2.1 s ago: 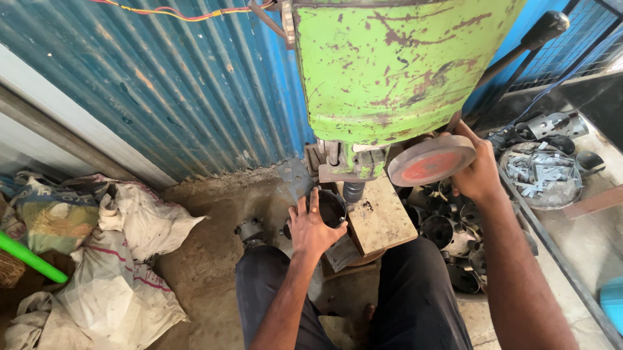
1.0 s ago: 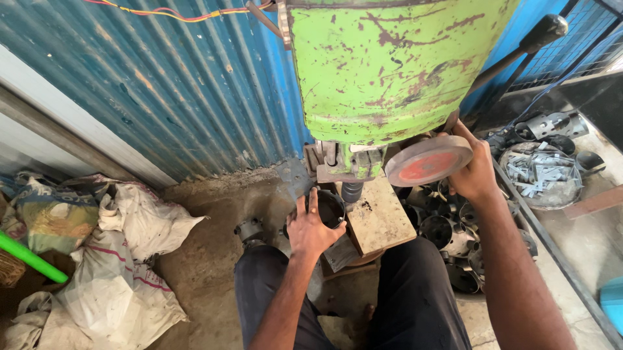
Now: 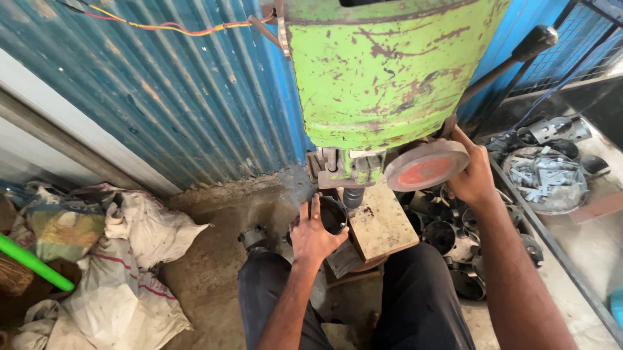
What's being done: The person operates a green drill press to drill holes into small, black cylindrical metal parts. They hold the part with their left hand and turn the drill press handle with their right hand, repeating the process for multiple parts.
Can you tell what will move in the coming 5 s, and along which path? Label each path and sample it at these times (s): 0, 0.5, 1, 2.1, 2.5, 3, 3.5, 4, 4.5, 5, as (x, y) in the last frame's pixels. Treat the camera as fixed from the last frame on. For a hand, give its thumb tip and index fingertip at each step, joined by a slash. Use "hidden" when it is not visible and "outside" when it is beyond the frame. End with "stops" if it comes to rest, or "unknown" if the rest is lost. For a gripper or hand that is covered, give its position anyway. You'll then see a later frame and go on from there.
left hand: (346, 231)/(314, 194) (346, 231)/(315, 193) (345, 232)/(314, 194) (345, 231)/(314, 194) (346, 231)/(314, 193) (335, 236)/(300, 191) (347, 235)/(317, 190) stops
right hand: (439, 150)/(438, 123) (442, 150)/(442, 123) (439, 147)/(440, 120) (441, 153)/(438, 130) (441, 147)/(435, 134) (447, 140)/(441, 148) (450, 154)/(437, 142) (453, 153)/(438, 135) (454, 152)/(438, 135) (448, 157)/(435, 135)

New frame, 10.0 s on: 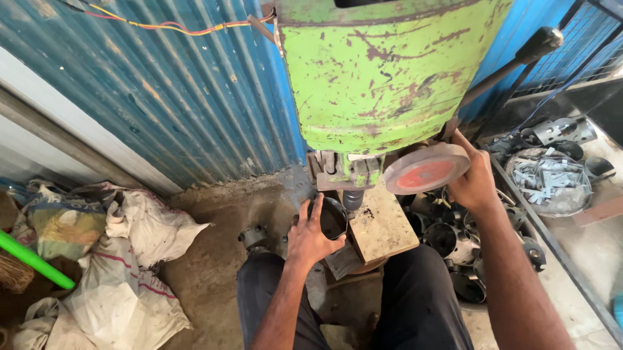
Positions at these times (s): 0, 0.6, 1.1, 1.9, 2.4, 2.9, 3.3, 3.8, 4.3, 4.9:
left hand: (342, 239)/(318, 192) (343, 239)/(318, 193) (343, 240)/(317, 192) (342, 239)/(324, 193) (342, 239)/(323, 192) (335, 226)/(309, 183) (346, 237)/(321, 192) (343, 235)/(325, 191) stops
right hand: (442, 160)/(443, 128) (441, 160)/(443, 126) (441, 158)/(438, 128) (439, 158)/(433, 137) (447, 157)/(437, 144) (447, 136)/(449, 156) (441, 141)/(435, 134) (444, 144)/(436, 133) stops

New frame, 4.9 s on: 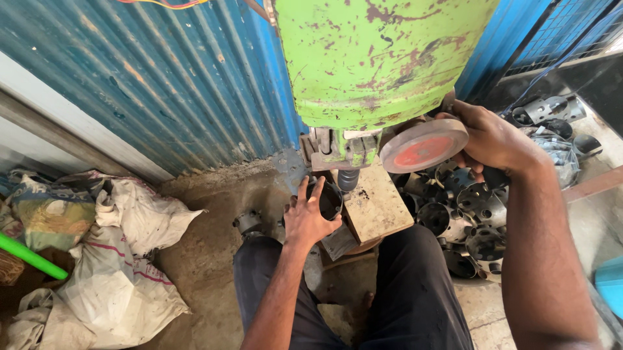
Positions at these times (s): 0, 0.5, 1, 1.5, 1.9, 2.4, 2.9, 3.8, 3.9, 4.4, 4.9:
right hand: (443, 126)/(434, 116) (442, 130)/(431, 117) (440, 133)/(429, 118) (438, 136)/(428, 114) (434, 123)/(426, 115) (442, 128)/(432, 125) (435, 125)/(428, 109) (438, 133)/(437, 100) stops

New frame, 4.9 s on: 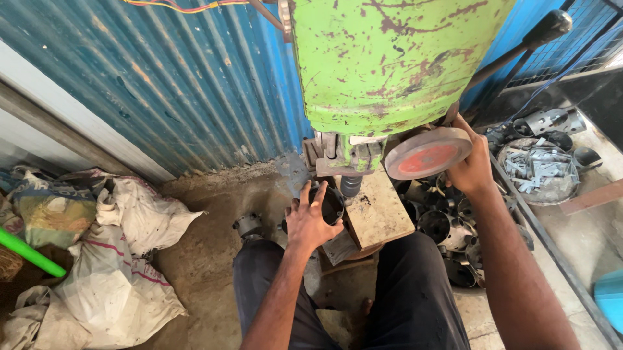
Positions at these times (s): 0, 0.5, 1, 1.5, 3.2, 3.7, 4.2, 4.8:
black cylindrical metal part: (326, 205) (326, 205) (325, 205) (325, 204) (241, 316) hidden hidden hidden
drill press feed handle with black grips: (451, 113) (451, 114) (451, 113) (452, 115) hidden hidden (456, 91) (442, 92)
right hand: (443, 141)/(438, 112) (442, 140)/(435, 121) (442, 141)/(433, 126) (459, 144)/(448, 117) unknown

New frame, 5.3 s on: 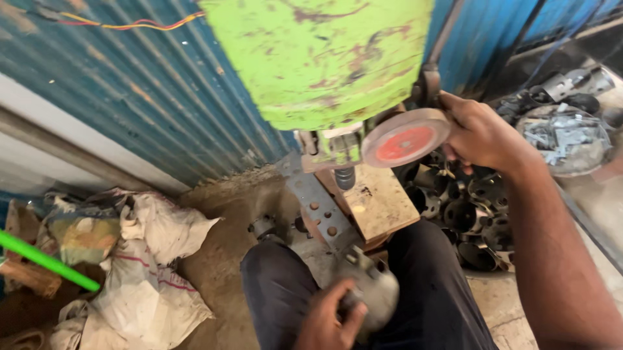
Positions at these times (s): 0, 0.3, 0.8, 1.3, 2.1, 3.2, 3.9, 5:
black cylindrical metal part: (366, 290) (308, 205) (317, 202) (324, 197) stops
drill press feed handle with black grips: (431, 86) (433, 88) (430, 89) (429, 89) (431, 92) (432, 94) (432, 95) (435, 99)
left hand: (361, 303)/(351, 286) (328, 222)/(327, 206) (341, 220)/(334, 200) (341, 214)/(316, 173) stops
right hand: (443, 129)/(430, 97) (445, 127)/(427, 102) (435, 124)/(423, 111) (432, 103)/(432, 124) (435, 114)/(426, 113) (436, 132)/(427, 95) (439, 118)/(427, 113) (437, 111)/(432, 115)

